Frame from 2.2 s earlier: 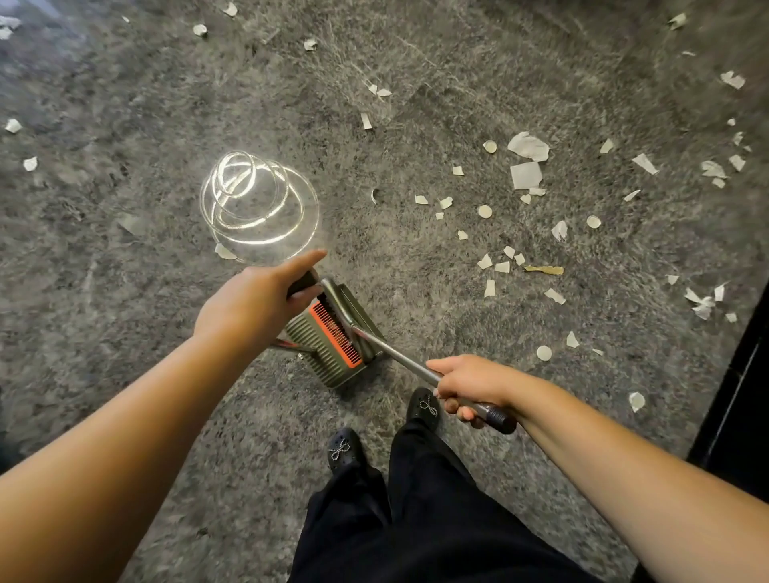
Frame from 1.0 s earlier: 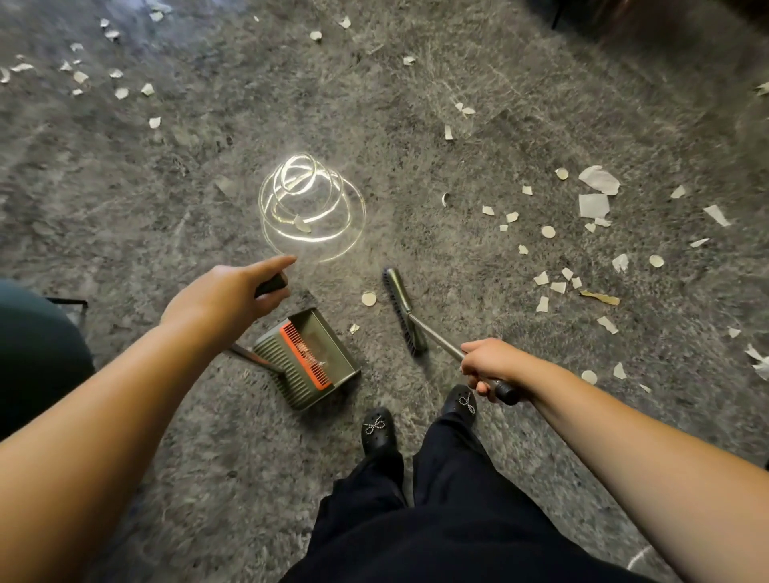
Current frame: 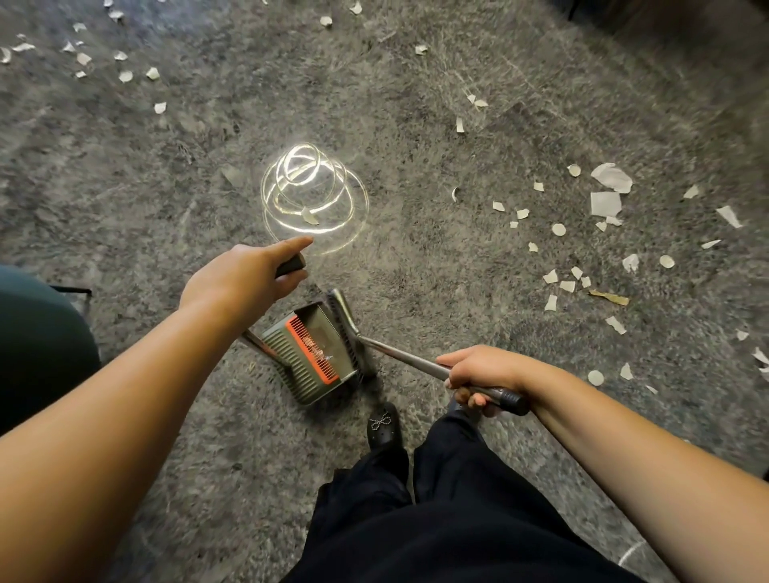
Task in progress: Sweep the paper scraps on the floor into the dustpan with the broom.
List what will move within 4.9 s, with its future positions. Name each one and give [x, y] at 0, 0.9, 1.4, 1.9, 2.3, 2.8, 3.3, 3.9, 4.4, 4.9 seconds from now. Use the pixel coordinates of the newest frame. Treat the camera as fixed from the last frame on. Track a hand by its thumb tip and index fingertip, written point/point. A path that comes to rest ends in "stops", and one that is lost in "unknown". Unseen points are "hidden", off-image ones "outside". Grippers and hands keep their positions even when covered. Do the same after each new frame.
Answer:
broom with metal handle: [390, 351] [360, 290] [363, 318] [366, 317] [352, 336] [415, 313] [577, 317] outside outside outside
green dustpan with orange comb: [311, 352] [312, 336] [308, 337] [304, 345] [303, 352] [346, 340] [505, 295] [689, 247] [738, 221] [741, 193]
left hand: [301, 269]/[306, 231] [275, 290]/[282, 248] [280, 276]/[285, 237] [245, 311]/[252, 265] [248, 308]/[256, 264] [279, 295]/[284, 250] [477, 241]/[494, 200] [688, 191]/[704, 164] [768, 159]/outside [768, 136]/outside
right hand: [453, 383]/[432, 368] [398, 336]/[388, 310] [407, 348]/[397, 326] [402, 355]/[390, 342] [403, 370]/[384, 346] [459, 361]/[446, 337] [620, 382]/[601, 356] outside outside outside

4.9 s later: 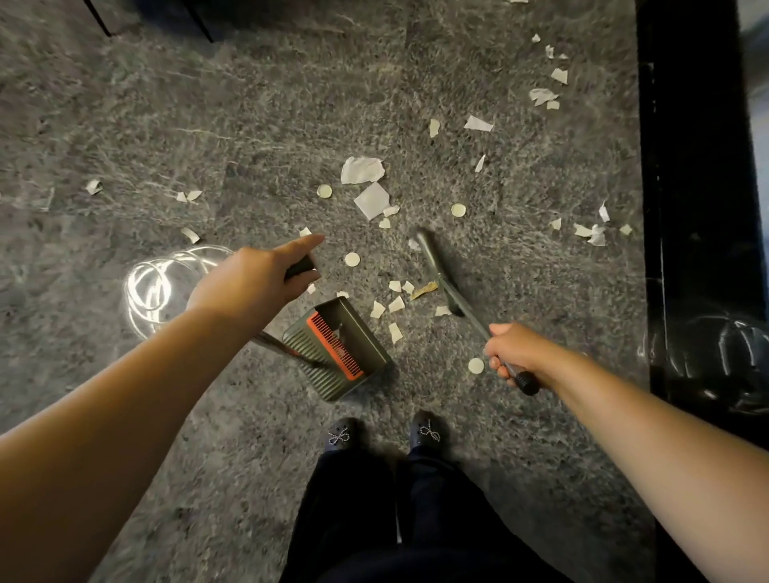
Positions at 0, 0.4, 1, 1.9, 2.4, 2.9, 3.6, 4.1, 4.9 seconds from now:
broom with metal handle: [465, 308] [373, 352] [386, 379] [636, 435] [624, 416] [564, 407] [568, 414] [540, 379] [691, 414]
green dustpan with orange comb: [336, 349] [301, 358] [281, 386] [544, 388] [595, 375] [553, 365] [513, 368] [516, 359] [670, 376]
left hand: [312, 271]/[316, 230] [300, 273]/[308, 232] [288, 310]/[306, 270] [580, 348]/[613, 319] [627, 328]/[658, 299] [590, 319]/[620, 292] [549, 315]/[585, 290] [553, 315]/[589, 290] [688, 327]/[734, 299]
right hand: [488, 356]/[485, 331] [410, 397]/[408, 366] [429, 437]/[433, 400] [664, 511]/[647, 482] [627, 487]/[626, 457] [570, 463]/[568, 439] [576, 478]/[573, 454] [550, 424]/[550, 401] [699, 484]/[686, 460]

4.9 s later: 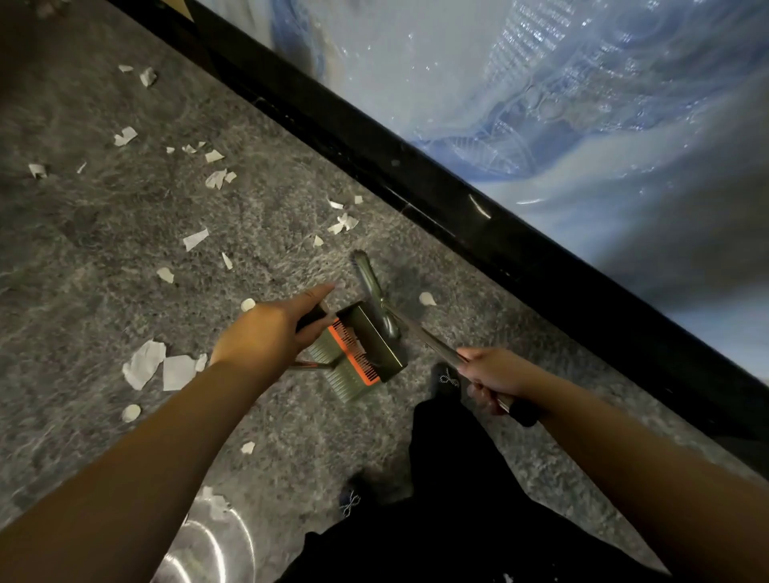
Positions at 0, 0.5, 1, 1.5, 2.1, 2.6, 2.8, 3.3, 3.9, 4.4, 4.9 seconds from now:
broom with metal handle: [418, 332] [505, 246] [470, 246] [443, 214] [431, 190] [394, 218] [382, 211] [376, 174] [378, 115] [347, 114] [310, 148]
green dustpan with orange comb: [354, 353] [432, 250] [443, 216] [400, 199] [344, 190] [345, 187] [341, 191] [302, 200] [273, 128] [263, 102] [253, 111]
left hand: [327, 320]/[329, 278] [428, 210]/[431, 183] [437, 174]/[440, 149] [377, 166]/[378, 134] [335, 154]/[340, 128] [327, 155]/[329, 127] [325, 160]/[327, 133] [267, 162]/[261, 133] [244, 85]/[238, 66] [244, 64]/[238, 48] [233, 75]/[227, 57]
right hand: [459, 367]/[444, 358] [544, 268]/[537, 261] [505, 265]/[493, 261] [478, 229]/[470, 227] [456, 211]/[456, 206] [424, 234]/[416, 233] [419, 230]/[411, 226] [406, 193]/[404, 186] [400, 120]/[400, 120] [371, 113]/[369, 116] [338, 146]/[332, 153]

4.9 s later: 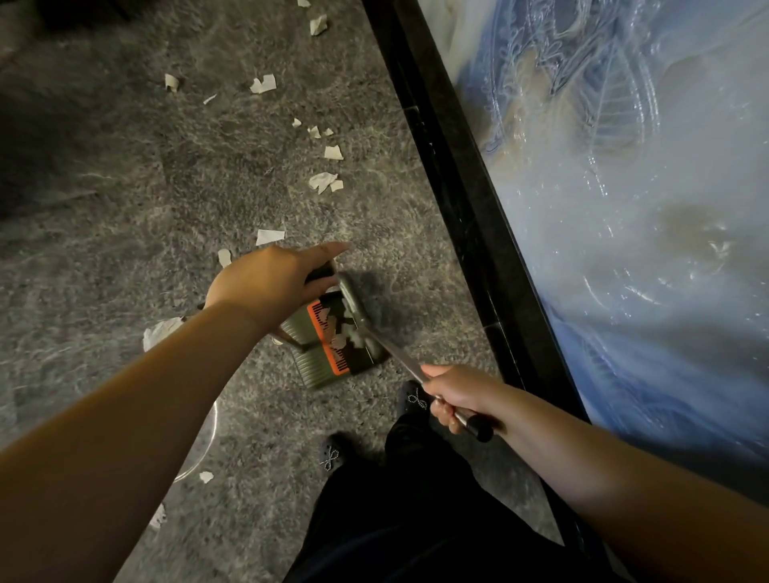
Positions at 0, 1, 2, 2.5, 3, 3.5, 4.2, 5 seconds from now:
broom with metal handle: [394, 351] [382, 349] [298, 377] [258, 362] [257, 302] [186, 393] [148, 439] [38, 377]
green dustpan with orange comb: [330, 341] [263, 409] [207, 430] [90, 496] [86, 440] [64, 444] [30, 579] outside
left hand: [333, 275]/[342, 237] [251, 352]/[258, 309] [157, 405]/[148, 358] [37, 456]/[25, 406] [25, 393]/[15, 352] [11, 399]/[3, 358] outside outside
right hand: [426, 389]/[420, 364] [412, 386]/[407, 361] [345, 409]/[345, 378] [294, 387]/[302, 356] [285, 318]/[291, 298] [224, 386]/[226, 372] [188, 435]/[188, 409] [64, 363]/[70, 348]

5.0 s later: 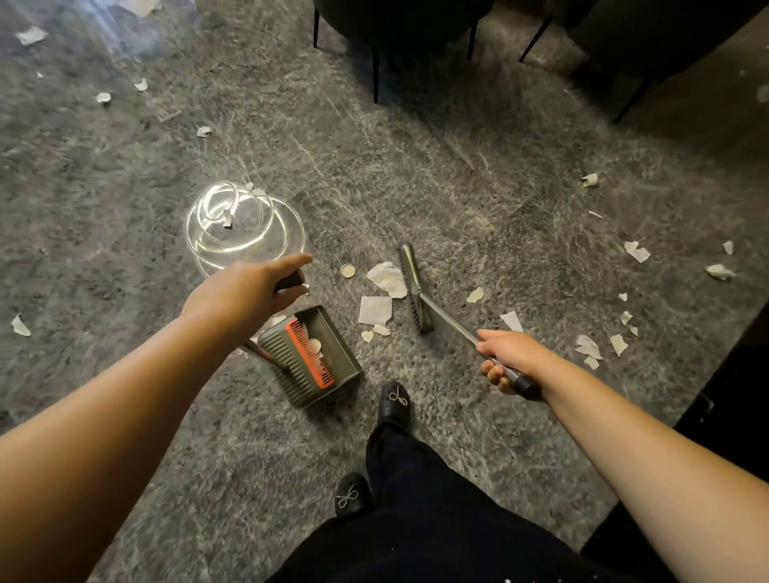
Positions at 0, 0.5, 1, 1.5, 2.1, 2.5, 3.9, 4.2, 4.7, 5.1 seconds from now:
broom with metal handle: [447, 317] [425, 280] [343, 360] [308, 380] [278, 354] [282, 310] [101, 391] [36, 436] [78, 422] [142, 439]
green dustpan with orange comb: [310, 356] [310, 302] [277, 337] [217, 385] [78, 414] [42, 404] outside outside outside outside
square white paper scrap: [375, 310] [375, 310] [317, 344] [296, 346] [218, 363] [181, 384] [170, 382] hidden hidden hidden
left hand: [301, 283]/[307, 248] [305, 250]/[309, 216] [275, 282]/[281, 245] [194, 320]/[200, 277] [25, 349]/[28, 302] [1, 335]/[8, 291] outside outside outside outside
right hand: [481, 344]/[475, 326] [461, 309]/[447, 302] [375, 390]/[364, 382] [351, 411]/[344, 387] [312, 378]/[308, 354] [313, 327]/[312, 313] [143, 407]/[138, 411] [86, 450]/[79, 450] [120, 454]/[109, 458] [160, 486]/[157, 478]

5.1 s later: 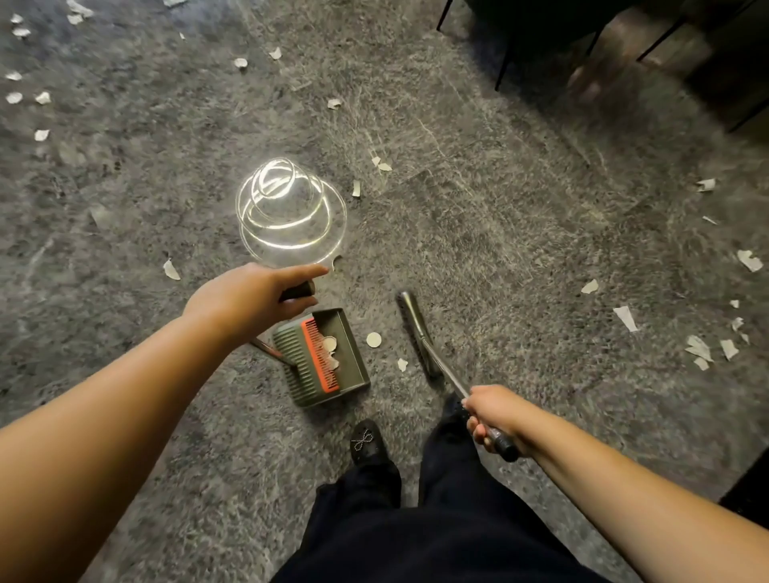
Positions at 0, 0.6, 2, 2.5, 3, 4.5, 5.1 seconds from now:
broom with metal handle: [441, 365] [379, 354] [398, 332] [373, 324] [399, 282] [355, 216] [540, 271]
green dustpan with orange comb: [321, 357] [322, 359] [299, 351] [299, 348] [321, 323] [273, 206] [470, 205]
left hand: [311, 298]/[325, 260] [308, 301]/[323, 264] [290, 296]/[304, 260] [286, 294]/[300, 258] [270, 267]/[267, 227] [262, 144]/[268, 118] [480, 145]/[501, 119]
right hand: [472, 406]/[459, 400] [437, 388]/[426, 379] [429, 372]/[427, 357] [416, 357]/[410, 346] [436, 315]/[429, 309] [405, 242]/[398, 236] [572, 318]/[571, 312]

